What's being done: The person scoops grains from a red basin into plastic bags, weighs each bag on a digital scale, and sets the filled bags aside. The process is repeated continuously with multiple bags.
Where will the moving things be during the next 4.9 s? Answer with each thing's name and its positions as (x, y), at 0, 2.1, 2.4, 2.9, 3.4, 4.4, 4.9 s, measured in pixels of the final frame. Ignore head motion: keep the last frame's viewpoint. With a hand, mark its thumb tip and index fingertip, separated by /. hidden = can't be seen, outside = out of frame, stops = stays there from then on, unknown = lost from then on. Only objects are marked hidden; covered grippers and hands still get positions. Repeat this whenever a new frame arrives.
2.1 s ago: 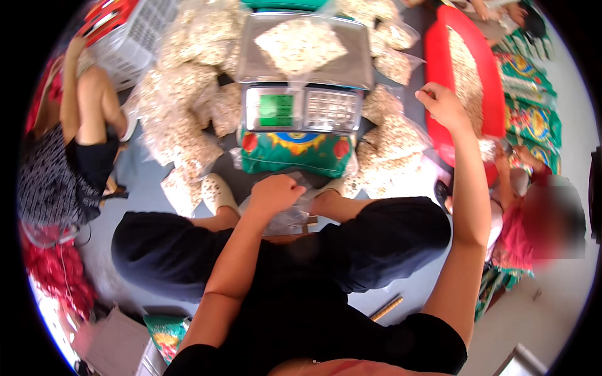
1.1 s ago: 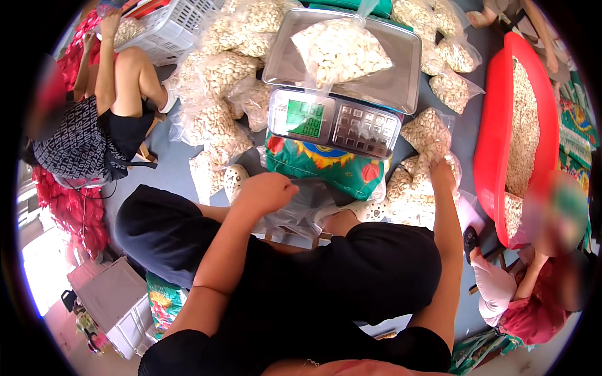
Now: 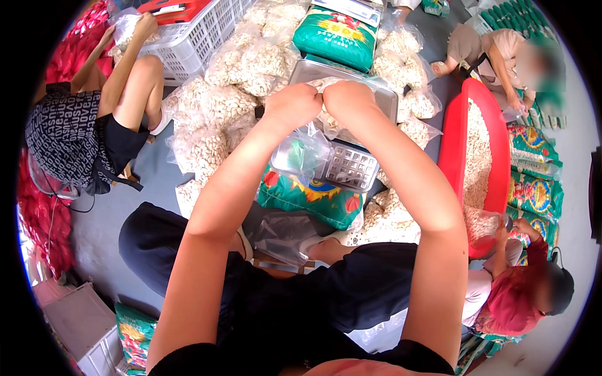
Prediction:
nearly empty clear plastic bag: (301, 153) (270, 233) (271, 232) stops
left hand: (317, 95)/(311, 103) (314, 259)/(303, 257) (314, 260)/(304, 257) (318, 259)/(308, 257) stops
right hand: (335, 102)/(337, 101) (393, 115)/(386, 125) (394, 118)/(385, 125) (383, 91)/(385, 91) (368, 83)/(375, 83) (369, 100)/(372, 97) (356, 98)/(379, 111)

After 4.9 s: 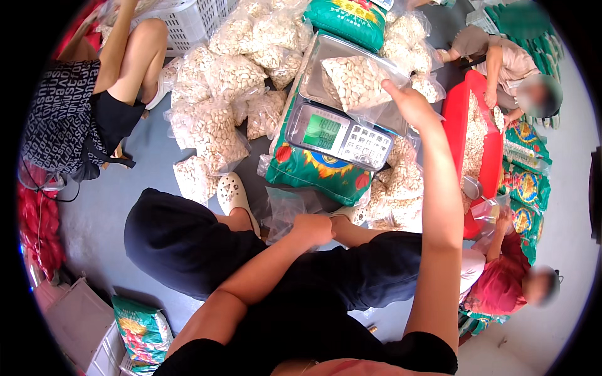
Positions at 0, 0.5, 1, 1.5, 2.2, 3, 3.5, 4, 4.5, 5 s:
clear bag of pale seeds: (357, 82) (324, 88) (219, 78) (277, 83) (282, 87) stops
clear bag of pale seeds: (406, 180) (406, 180) (406, 180) (406, 180) (406, 180) (402, 187) (420, 192) (423, 88) (376, 91) (368, 85)
nearly empty clear plastic bag: (288, 209) (280, 211) (279, 211) (281, 210) (289, 206) (332, 204) (361, 197) (378, 167) (281, 200) (297, 232)
left hand: (333, 236)/(323, 232) (329, 234)/(320, 230) (328, 230)/(321, 228) (330, 230)/(322, 230) (330, 219)/(323, 220) (386, 206)/(365, 207) (406, 207)/(397, 216) (407, 83)/(414, 106) (355, 188)/(341, 192) (310, 209)/(318, 204)
right hand: (386, 81)/(400, 96) (356, 56)/(356, 72) (246, 47)/(255, 53) (290, 59)/(293, 57) (471, 153)/(468, 160) (423, 182)/(422, 186) (444, 182)/(445, 183) (461, 91)/(452, 98) (427, 89)/(426, 92) (401, 89)/(396, 87)

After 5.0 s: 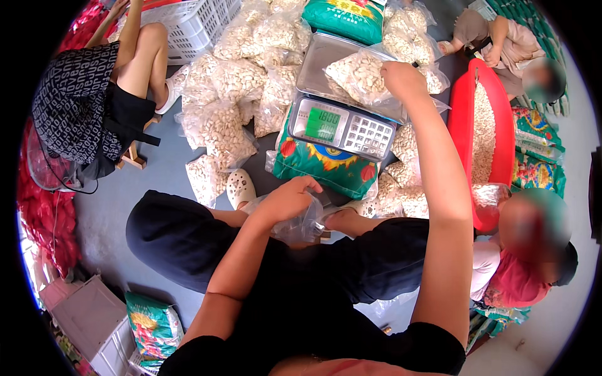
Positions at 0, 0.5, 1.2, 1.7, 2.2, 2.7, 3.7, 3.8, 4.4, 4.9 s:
clear bag of pale seeds: (360, 75) (360, 77) (361, 74) (272, 27) (270, 56) stops
clear bag of pale seeds: (414, 202) (414, 202) (414, 202) (414, 202) (414, 202) (414, 202) (436, 188) (446, 173) (360, 73) (361, 73)
nearly empty clear plastic bag: (297, 221) (277, 197) (274, 186) (281, 194) (276, 192) (288, 195) (303, 199) (298, 199) (286, 201) (290, 198)
left hand: (309, 198)/(317, 193) (310, 188)/(314, 184) (322, 180)/(309, 184) (335, 190)/(323, 191) (328, 191)/(319, 191) (331, 202)/(322, 201) (333, 209)/(325, 206) (332, 209)/(323, 207) (329, 207)/(320, 205) (337, 205)/(327, 203)
right hand: (392, 75)/(389, 75) (415, 58)/(415, 58) (390, 57)/(394, 66) outside (292, 52)/(300, 56) (444, 124)/(449, 132) (453, 190)/(448, 198) (466, 173)/(460, 182) (392, 66)/(392, 76) (405, 82)/(408, 81)

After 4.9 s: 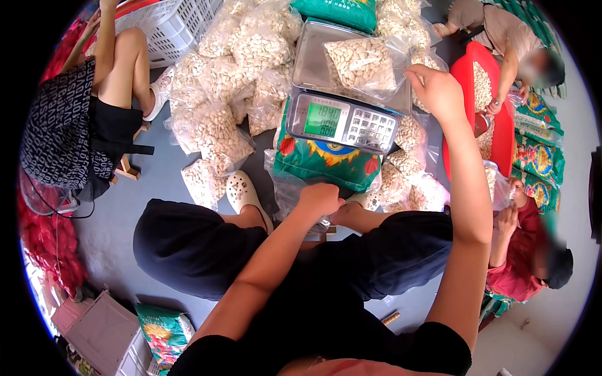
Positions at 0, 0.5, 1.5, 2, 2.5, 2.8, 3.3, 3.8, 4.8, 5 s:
clear bag of pale seeds: (362, 64) (355, 62) (353, 61) (360, 64) (364, 71) (364, 71) (354, 62) (357, 61) (350, 59) (350, 59)
nearly empty clear plastic bag: (293, 197) (303, 201) (283, 186) (284, 194) (308, 200) (320, 215) (301, 200) (304, 191) (324, 196) (320, 193)
left hand: (342, 202)/(332, 200) (333, 192)/(338, 185) (323, 183)/(326, 175) (311, 174)/(312, 169) (340, 194)/(341, 191) (316, 188)/(321, 189) (336, 188)/(340, 189) (344, 187)/(346, 187) (341, 176)/(348, 172) (352, 183)/(358, 182)
right hand: (411, 73)/(413, 72) (389, 66)/(388, 67) (359, 53)/(373, 44) (390, 55)/(392, 60) (326, 187)/(319, 188) (339, 184)/(341, 189) (366, 53)/(373, 44) (381, 49)/(385, 51) (371, 157)/(368, 163) (388, 67)/(393, 68)

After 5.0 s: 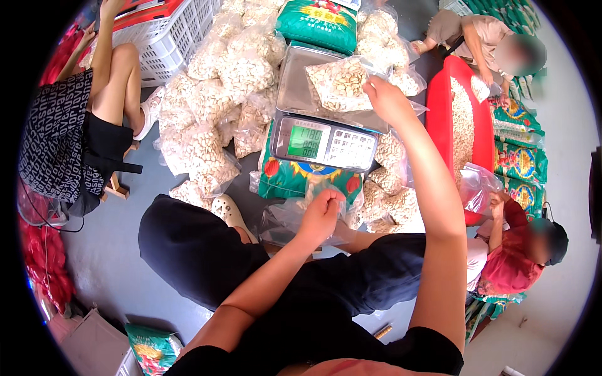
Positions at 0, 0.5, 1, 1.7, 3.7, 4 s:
nearly empty clear plastic bag: (303, 212) (304, 212) (303, 212) (300, 205) (307, 218) (295, 225)
left hand: (333, 201)/(339, 199) (341, 208)/(348, 207) (337, 204)/(344, 205) (327, 200)/(333, 200) (307, 202)/(311, 206) (296, 204)/(299, 209)
right hand: (364, 89)/(369, 89) (372, 73)/(374, 85) (373, 126)/(370, 137) (366, 129)/(365, 131) (436, 219)/(443, 216) (417, 218)/(429, 218)

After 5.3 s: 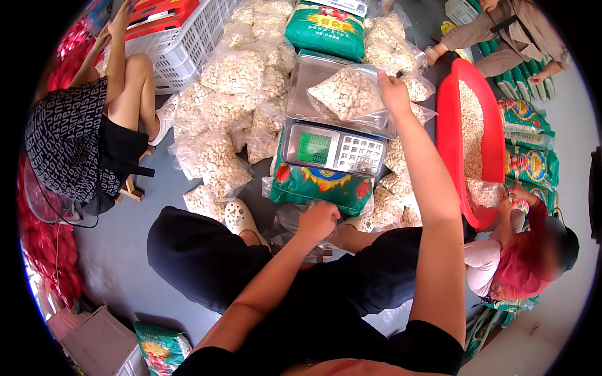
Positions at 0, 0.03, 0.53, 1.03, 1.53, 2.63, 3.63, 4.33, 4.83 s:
clear bag of pale seeds: (346, 93) (342, 95) (336, 96) stops
nearly empty clear plastic bag: (295, 224) (293, 225) (297, 222) (295, 223) (294, 222) (292, 223) (308, 209) (291, 221) (295, 222)
left hand: (330, 219)/(334, 219) (330, 218)/(334, 219) (337, 224)/(342, 225) (336, 223)/(340, 224) (333, 223)/(338, 223) (330, 221)/(336, 222) (320, 201)/(328, 187) (331, 213)/(338, 205) (336, 216)/(342, 207)
right hand: (387, 70)/(386, 78) (380, 70)/(379, 78) (385, 98)/(388, 98) (367, 96)/(379, 98) (359, 107)/(358, 103) (354, 76)/(362, 71) (315, 192)/(310, 197) (335, 83)/(345, 74) (368, 74)/(364, 78)

